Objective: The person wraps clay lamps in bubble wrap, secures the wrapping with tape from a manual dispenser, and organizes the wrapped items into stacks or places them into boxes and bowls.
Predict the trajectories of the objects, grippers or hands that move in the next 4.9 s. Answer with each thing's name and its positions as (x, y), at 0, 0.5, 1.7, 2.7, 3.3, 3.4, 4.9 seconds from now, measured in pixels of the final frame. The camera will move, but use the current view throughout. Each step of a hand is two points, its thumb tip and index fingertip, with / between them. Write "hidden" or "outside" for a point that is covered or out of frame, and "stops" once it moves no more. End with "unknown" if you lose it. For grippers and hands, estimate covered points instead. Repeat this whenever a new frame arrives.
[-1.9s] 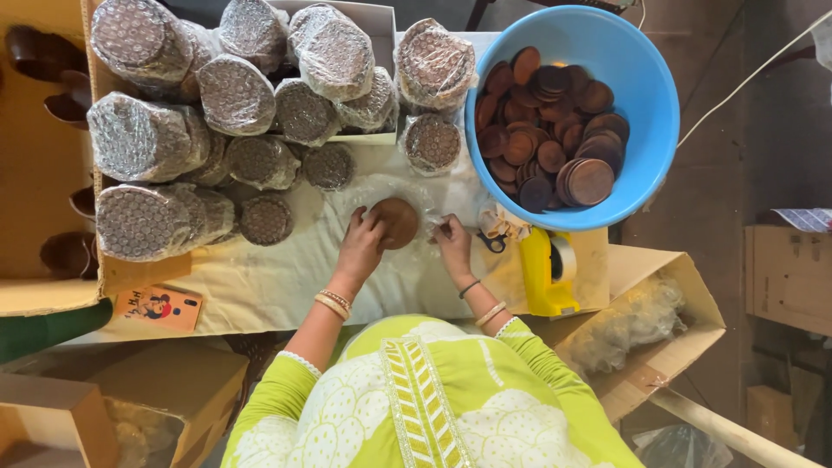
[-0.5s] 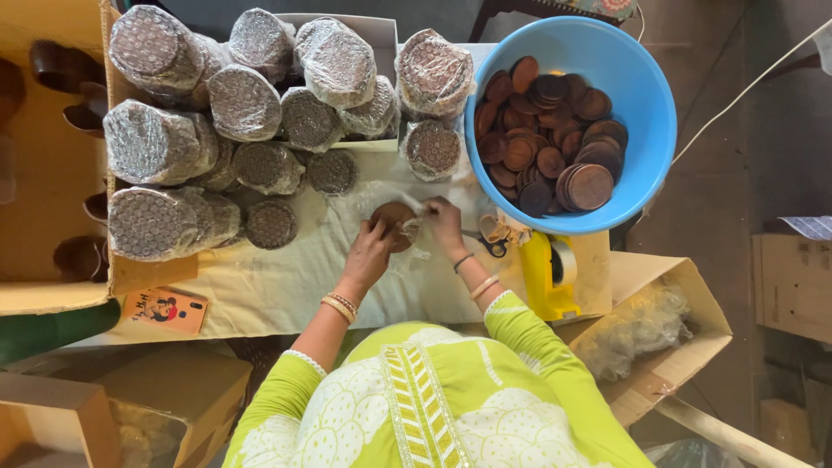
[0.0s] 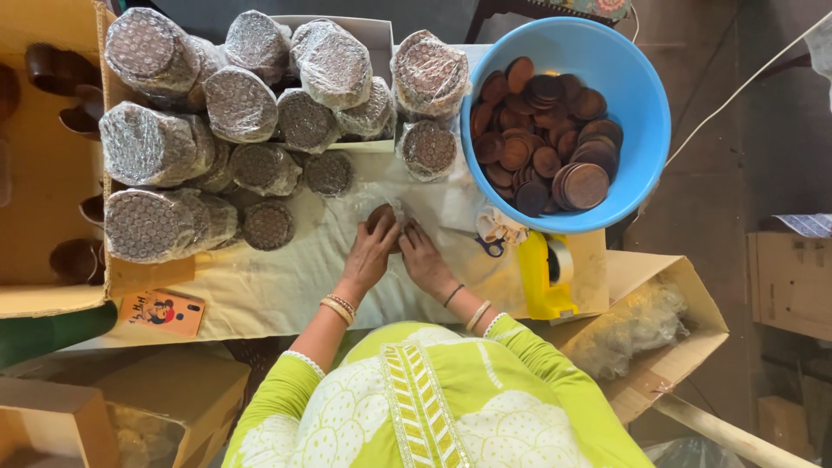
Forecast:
left hand: (380, 249)/(396, 221) (382, 246)/(402, 227) (379, 242)/(388, 225) (393, 223)/(395, 215) (388, 245)/(396, 227) (389, 243)/(396, 225) (377, 223)/(382, 207)
right hand: (406, 250)/(400, 231) (412, 274)/(413, 248) (406, 232)/(395, 217) (402, 224)/(401, 202) (405, 220)/(395, 204) (407, 221)/(393, 206) (405, 224)/(399, 219)

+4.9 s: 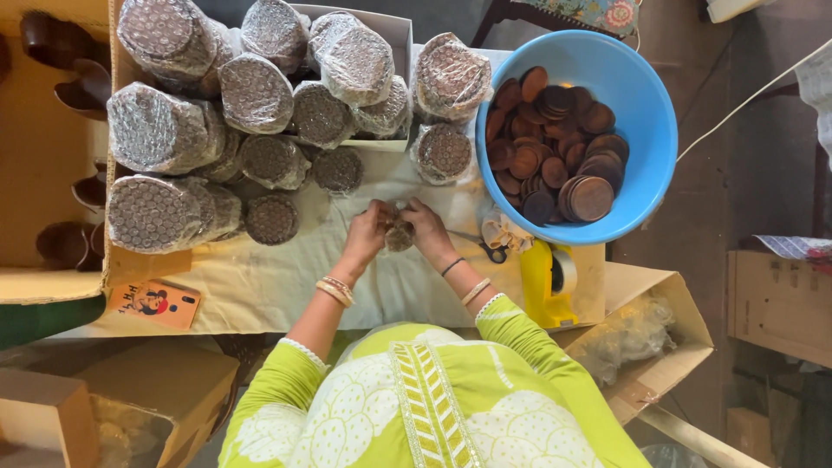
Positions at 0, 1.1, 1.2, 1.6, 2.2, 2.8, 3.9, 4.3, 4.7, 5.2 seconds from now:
left hand: (381, 223)/(387, 208) (381, 229)/(377, 207) (382, 246)/(374, 218) (374, 248)/(383, 239) (388, 246)/(381, 221) (383, 225)/(390, 214) (381, 226)/(390, 211) (382, 227)/(389, 211) (388, 214)/(390, 206) (389, 219)/(389, 210)
right hand: (407, 226)/(403, 221) (406, 222)/(397, 213) (406, 221)/(395, 213) (407, 221)/(395, 214) (405, 222)/(394, 213) (402, 222)/(398, 212) stops

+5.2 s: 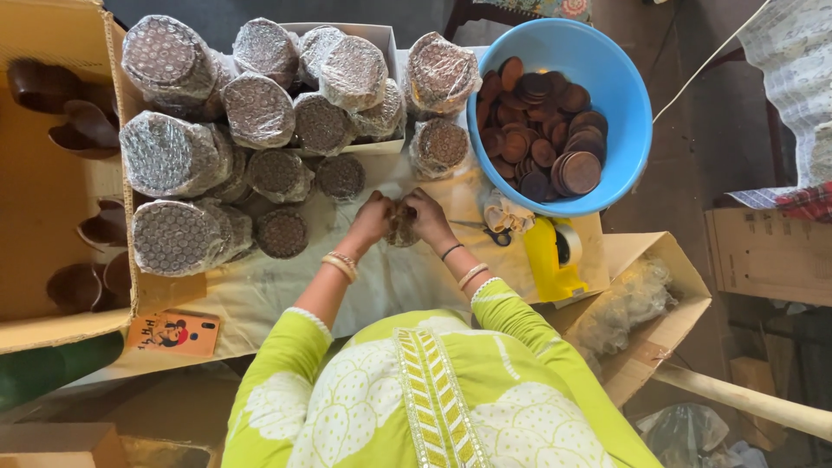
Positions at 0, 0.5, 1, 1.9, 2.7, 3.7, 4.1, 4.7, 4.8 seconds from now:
left hand: (392, 220)/(391, 212) (370, 256)/(389, 236) (392, 243)/(399, 236) (394, 231)/(404, 209) (396, 231)/(402, 220) (398, 231)/(409, 215) stops

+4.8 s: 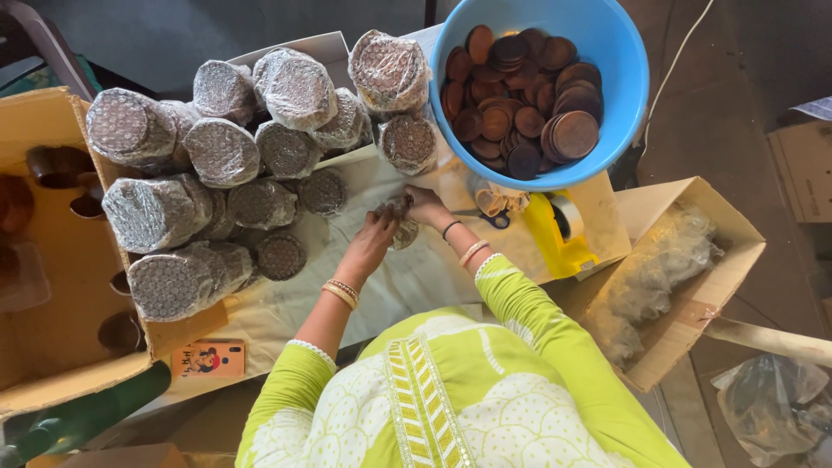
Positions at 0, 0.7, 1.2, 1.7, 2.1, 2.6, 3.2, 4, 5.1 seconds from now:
right hand: (404, 218)/(407, 204) (539, 255)/(546, 254) (600, 257)/(595, 256) (593, 260)/(593, 258) (588, 272)/(595, 263) (576, 273)/(576, 270) (584, 266)/(587, 265) (567, 288)/(571, 283) (393, 211)/(400, 206)

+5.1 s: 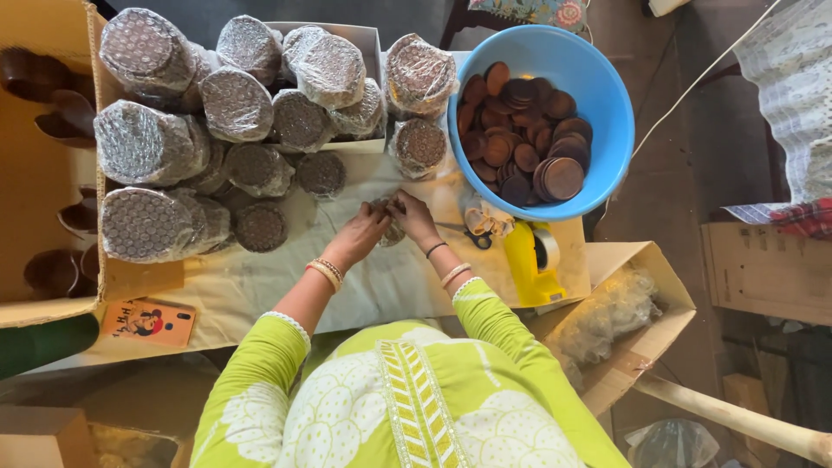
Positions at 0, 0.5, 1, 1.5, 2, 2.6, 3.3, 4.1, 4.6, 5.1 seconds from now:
right hand: (389, 207)/(396, 203) (388, 208)/(397, 196) (394, 212)/(403, 204) (398, 216)/(400, 206) (393, 228)/(390, 219) (391, 226)/(385, 214) (390, 229)/(383, 219) (386, 228)/(382, 221) (388, 223)/(383, 218) (391, 218)/(387, 210)

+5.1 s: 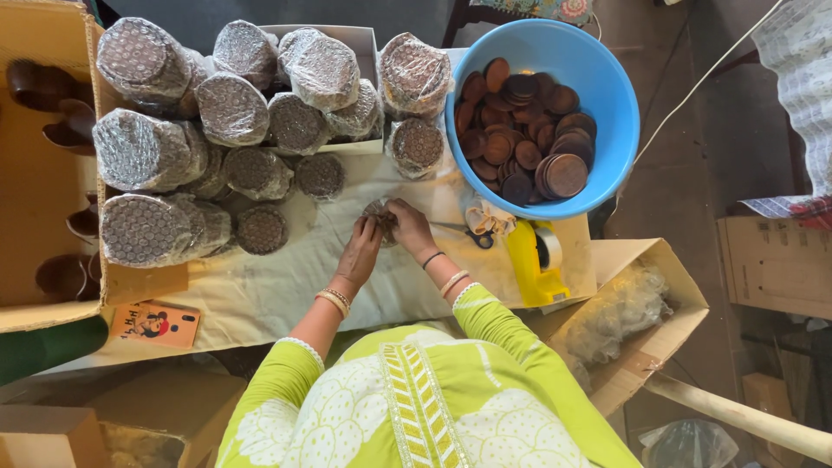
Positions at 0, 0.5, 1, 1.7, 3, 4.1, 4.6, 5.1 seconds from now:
right hand: (390, 219)/(386, 211) (389, 220)/(387, 213) (390, 218)/(386, 213) (512, 250)/(511, 245) (564, 284)/(565, 285) (562, 297)/(564, 294) (462, 294)/(466, 290) (388, 221)/(392, 217)

